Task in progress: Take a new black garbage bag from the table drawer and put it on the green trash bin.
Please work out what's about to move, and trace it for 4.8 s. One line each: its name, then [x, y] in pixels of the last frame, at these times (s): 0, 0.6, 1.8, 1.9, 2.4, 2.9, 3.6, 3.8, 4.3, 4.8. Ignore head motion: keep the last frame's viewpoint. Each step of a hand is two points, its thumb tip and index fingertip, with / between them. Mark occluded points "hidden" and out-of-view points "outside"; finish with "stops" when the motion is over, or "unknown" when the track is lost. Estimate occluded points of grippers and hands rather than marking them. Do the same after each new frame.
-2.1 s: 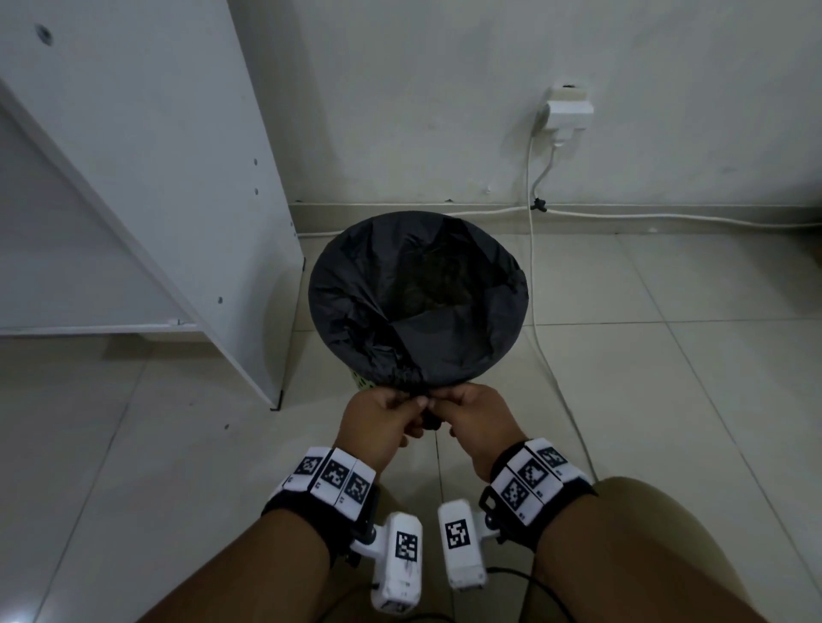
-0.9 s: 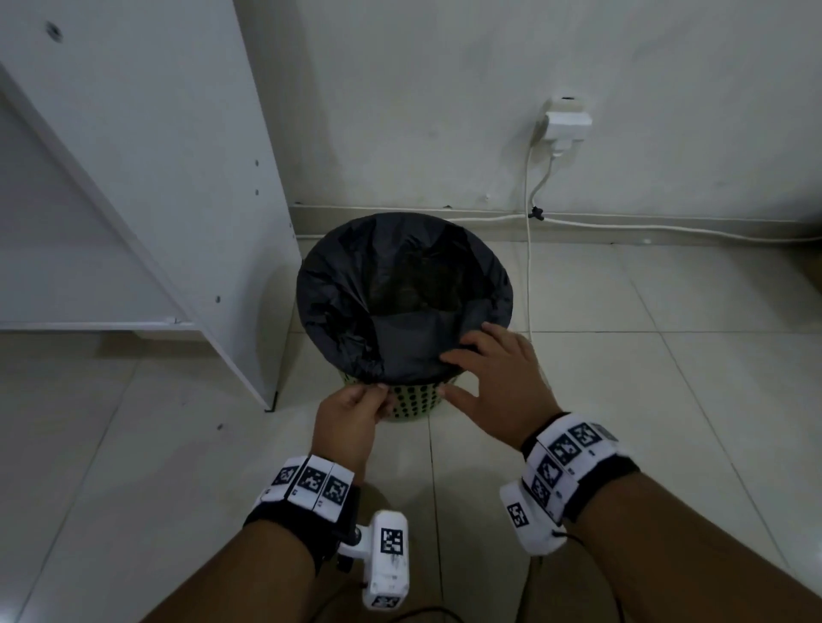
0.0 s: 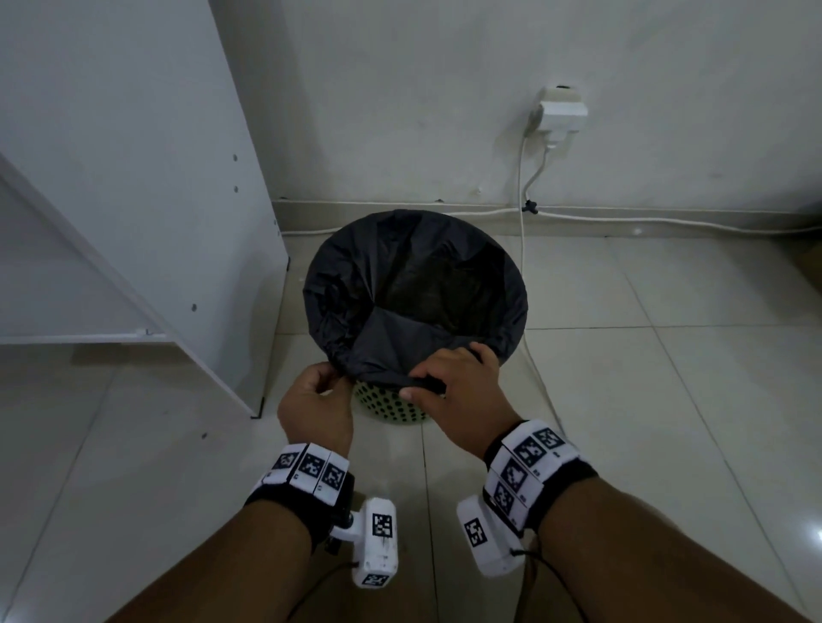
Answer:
black garbage bag: [415, 298] [423, 291] [438, 292] stops
green perforated trash bin: [411, 331] [418, 324] [433, 323] [433, 323] [433, 323] [434, 323] [434, 324] [434, 323] [439, 326] [437, 331]
left hand: [347, 375]/[347, 371] [377, 352]/[364, 344] [368, 333]/[353, 327] [368, 334]/[350, 328] [365, 332]/[362, 361] [370, 334]/[372, 328] [368, 331]/[373, 332] [373, 333]/[316, 326] [372, 325]/[338, 338] [405, 357]/[403, 360]
right hand: [403, 385]/[409, 378] [399, 377]/[403, 372] [435, 382]/[456, 383] [434, 381]/[456, 385] [434, 381]/[457, 384] [434, 381]/[456, 384] [434, 380]/[455, 383] [433, 379]/[455, 382] [430, 376]/[451, 381] [512, 334]/[546, 335]

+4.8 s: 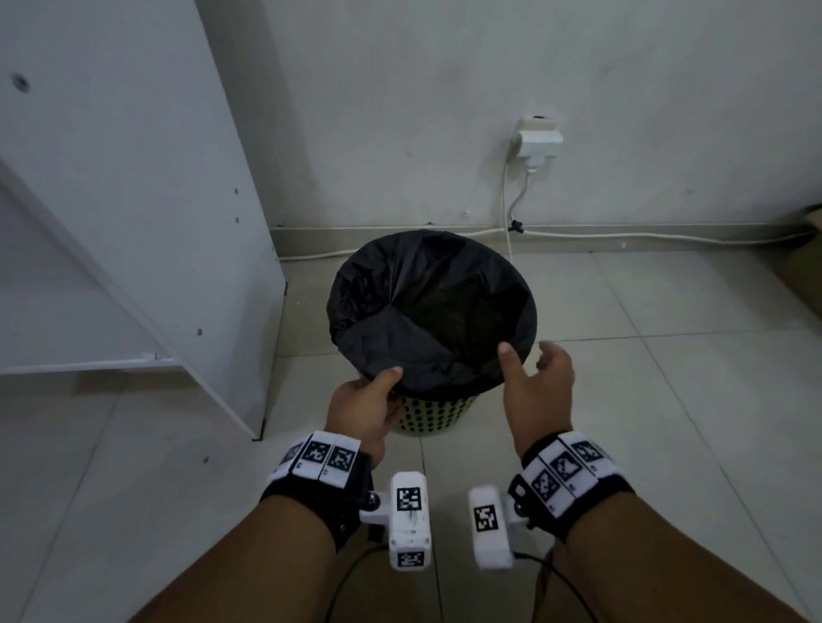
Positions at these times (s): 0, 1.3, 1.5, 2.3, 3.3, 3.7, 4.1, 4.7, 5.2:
black garbage bag: [432, 315] [438, 323] [423, 325] [408, 329] [405, 326] [405, 324] [402, 323] [396, 322] [401, 328]
green perforated trash bin: [430, 347] [434, 353] [421, 355] [407, 358] [404, 355] [404, 353] [402, 353] [396, 350] [401, 355]
left hand: [400, 373]/[399, 376] [383, 373]/[384, 371] [388, 372]/[385, 375] [383, 386]/[378, 386] [360, 379]/[359, 378] [379, 383]/[379, 385] [380, 381]/[377, 381] [373, 372]/[369, 374] [358, 371]/[354, 372]
right hand: [500, 347]/[533, 347] [474, 384]/[475, 387] [444, 392]/[448, 392] [428, 393]/[430, 395] [452, 384]/[451, 388] [421, 397]/[421, 395] [438, 394]/[437, 387] [443, 388]/[440, 381] [451, 384]/[448, 386]

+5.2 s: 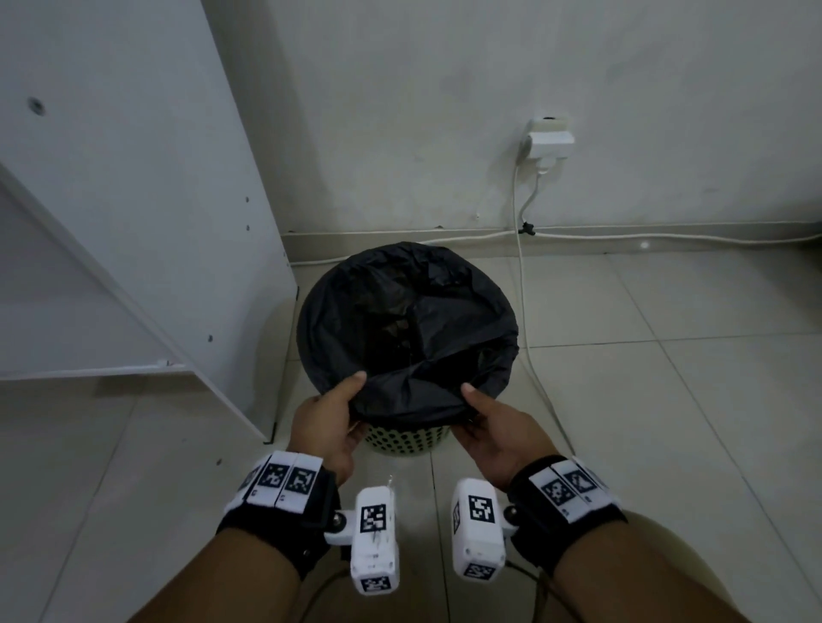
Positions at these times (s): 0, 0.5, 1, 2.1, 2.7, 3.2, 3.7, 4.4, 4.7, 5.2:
black garbage bag: [407, 334] [406, 336] [433, 401] [422, 411] [420, 419] [417, 427] [389, 403] [384, 406] [369, 403] [379, 404]
green perforated trash bin: [407, 361] [406, 349] [433, 407] [408, 402] [403, 409] [401, 419] [389, 408] [383, 403] [377, 394] [383, 396]
left hand: [364, 377]/[360, 378] [396, 426]/[389, 413] [342, 364]/[318, 336] [305, 372]/[325, 341] [305, 381]/[327, 351] [301, 388]/[324, 359] [292, 359]/[315, 345] [427, 389]/[414, 386] [453, 418]/[422, 388] [428, 388]/[397, 341]
right hand: [457, 390]/[454, 392] [471, 397]/[470, 381] [529, 390]/[520, 374] [383, 314]/[364, 339] [355, 348]/[341, 371] [406, 330]/[434, 343] [434, 356]/[447, 357] [504, 376]/[498, 347] stops

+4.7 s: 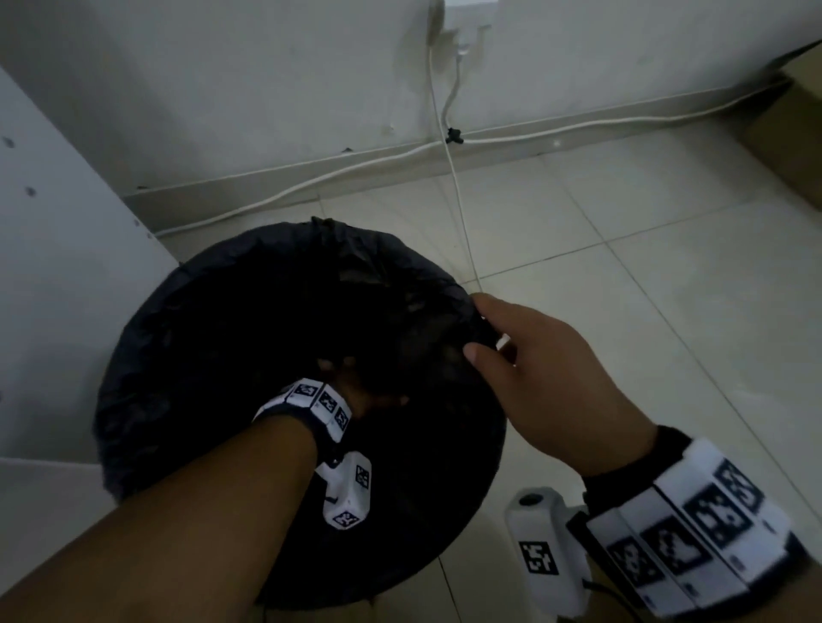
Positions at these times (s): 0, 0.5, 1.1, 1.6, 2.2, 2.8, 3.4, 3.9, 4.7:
black garbage bag: [302, 409] [315, 409] [297, 421] [328, 398] [347, 416] [382, 422] [370, 414] [373, 414] [307, 370]
green perforated trash bin: [302, 414] [311, 415] [295, 427] [328, 402] [347, 421] [352, 433] [336, 424] [340, 426] [307, 373]
left hand: [414, 390]/[369, 358] [376, 362]/[324, 312] [424, 385]/[374, 328] [388, 346]/[380, 347] [168, 405]/[175, 340] [176, 424]/[173, 350] [166, 432]/[160, 355] [172, 432]/[163, 360] [146, 395]/[155, 351]
right hand: [470, 343]/[454, 306] [473, 336]/[451, 304] [462, 338]/[439, 304] [473, 313]/[462, 277] [349, 389]/[386, 388] [362, 366]/[360, 370] [321, 302]/[298, 316] [307, 349]/[350, 334] [455, 324]/[472, 308]

